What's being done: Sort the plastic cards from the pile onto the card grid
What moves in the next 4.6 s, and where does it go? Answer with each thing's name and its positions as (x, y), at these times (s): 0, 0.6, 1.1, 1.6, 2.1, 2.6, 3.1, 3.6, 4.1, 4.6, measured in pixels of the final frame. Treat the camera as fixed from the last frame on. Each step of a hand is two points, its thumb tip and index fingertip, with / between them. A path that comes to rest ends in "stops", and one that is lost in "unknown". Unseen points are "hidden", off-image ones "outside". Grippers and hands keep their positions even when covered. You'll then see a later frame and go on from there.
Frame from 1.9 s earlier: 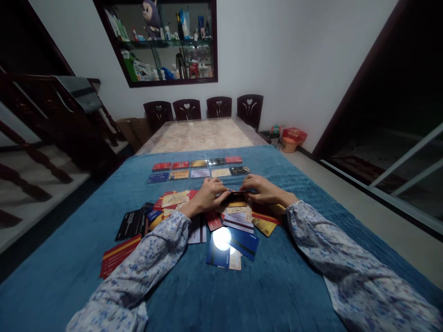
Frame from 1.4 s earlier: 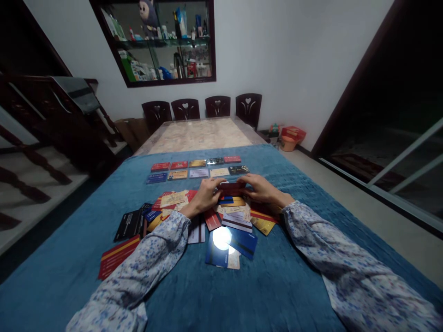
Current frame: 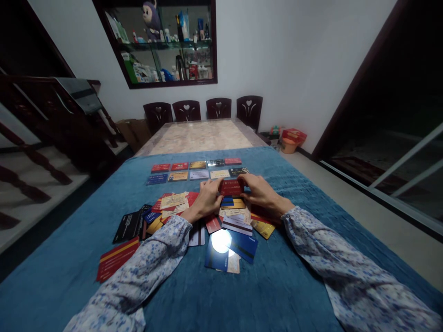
dark red card with white text: (231, 187) (230, 185) (233, 177) (236, 165) (235, 160) stops
left hand: (219, 196)/(225, 179) (220, 195)/(224, 182) (223, 185)/(225, 176) (227, 173)/(229, 166) (227, 166)/(227, 162) (226, 164)/(227, 161) (226, 165)/(227, 163) (225, 166)/(227, 159) (222, 174)/(226, 171) (218, 192)/(220, 190)
right hand: (243, 194)/(236, 181) (241, 192)/(236, 178) (242, 184)/(239, 175) (244, 171)/(242, 167) (242, 165)/(240, 159) (241, 164)/(238, 159) (241, 164)/(239, 163) (241, 165)/(237, 158) (239, 166)/(235, 165) (230, 183)/(222, 179)

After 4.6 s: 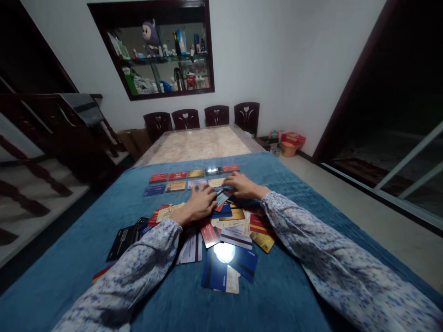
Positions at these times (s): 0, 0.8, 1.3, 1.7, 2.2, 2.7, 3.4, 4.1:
left hand: (217, 202)/(219, 199) (222, 214)/(217, 214) (222, 216)/(213, 221) (216, 209)/(215, 216) (209, 200)/(217, 198) (206, 199)/(213, 196) (208, 195)/(212, 191) (214, 201)/(218, 200)
right hand: (228, 192)/(221, 188) (236, 202)/(219, 198) (233, 204)/(219, 202) (234, 203)/(223, 201) (231, 197)/(225, 196) (229, 195)/(228, 196) (225, 182)/(222, 182) (217, 194)/(217, 194)

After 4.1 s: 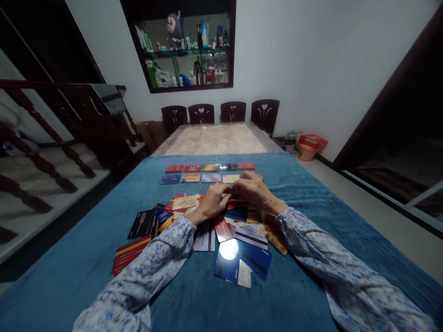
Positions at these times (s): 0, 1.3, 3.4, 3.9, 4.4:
silver-gray card: (230, 189) (230, 190) (211, 177) stops
left hand: (228, 195)/(232, 195) (220, 198)/(224, 187) (203, 184)/(204, 181) unknown
right hand: (232, 189)/(231, 189) (238, 198)/(234, 183) (220, 184)/(219, 180) stops

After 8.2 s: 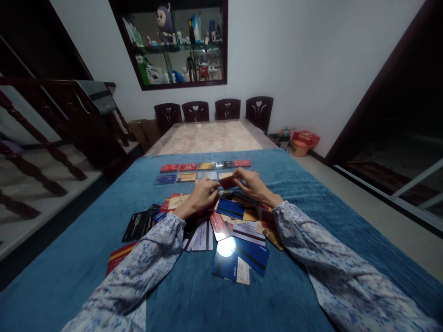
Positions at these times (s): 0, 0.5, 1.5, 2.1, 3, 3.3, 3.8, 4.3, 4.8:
bright red card: (228, 182) (225, 185) (223, 190) (223, 187) (193, 183) (177, 178) (167, 168) stops
left hand: (216, 190)/(222, 190) (220, 188)/(225, 183) (212, 194)/(217, 186) (212, 194)/(218, 182) (183, 191)/(189, 181) (169, 186)/(176, 178) (160, 175)/(166, 170) stops
right hand: (232, 180)/(230, 179) (229, 183)/(226, 183) (231, 190)/(227, 182) (232, 194)/(227, 178) (204, 189)/(201, 178) (190, 184)/(188, 176) (177, 173)/(178, 169) stops

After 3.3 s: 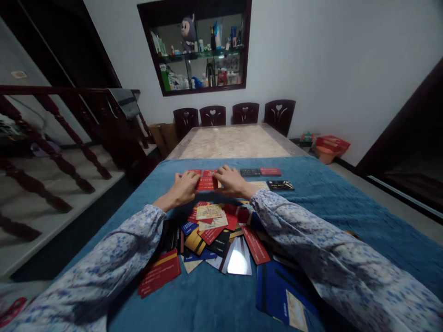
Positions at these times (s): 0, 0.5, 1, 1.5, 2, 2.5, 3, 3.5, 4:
bright red card: (205, 184) (193, 172) stops
left hand: (195, 191)/(201, 183) (184, 179)/(190, 174) stops
right hand: (216, 191)/(214, 181) (201, 178)/(202, 173) (199, 177)/(200, 172) (200, 178)/(201, 175) (201, 178)/(201, 174) (201, 176)/(198, 172) (209, 185)/(206, 182) (216, 205)/(211, 199) (217, 223)/(217, 215)

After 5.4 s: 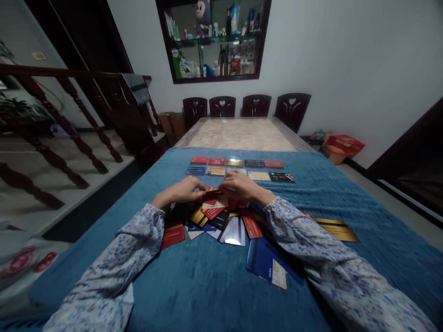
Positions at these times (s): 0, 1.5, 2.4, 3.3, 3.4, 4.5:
cream-yellow printed card: (213, 192) (212, 186) (218, 181) (255, 171) stops
left hand: (205, 194)/(205, 199) (201, 192)/(207, 180) (209, 189)/(213, 176) (244, 178)/(247, 174) (246, 178)/(247, 175) (248, 179)/(248, 179)
right hand: (221, 190)/(219, 192) (224, 190)/(215, 180) (228, 188)/(224, 175) (266, 179)/(261, 173) (267, 178)/(263, 175) (268, 178)/(265, 178)

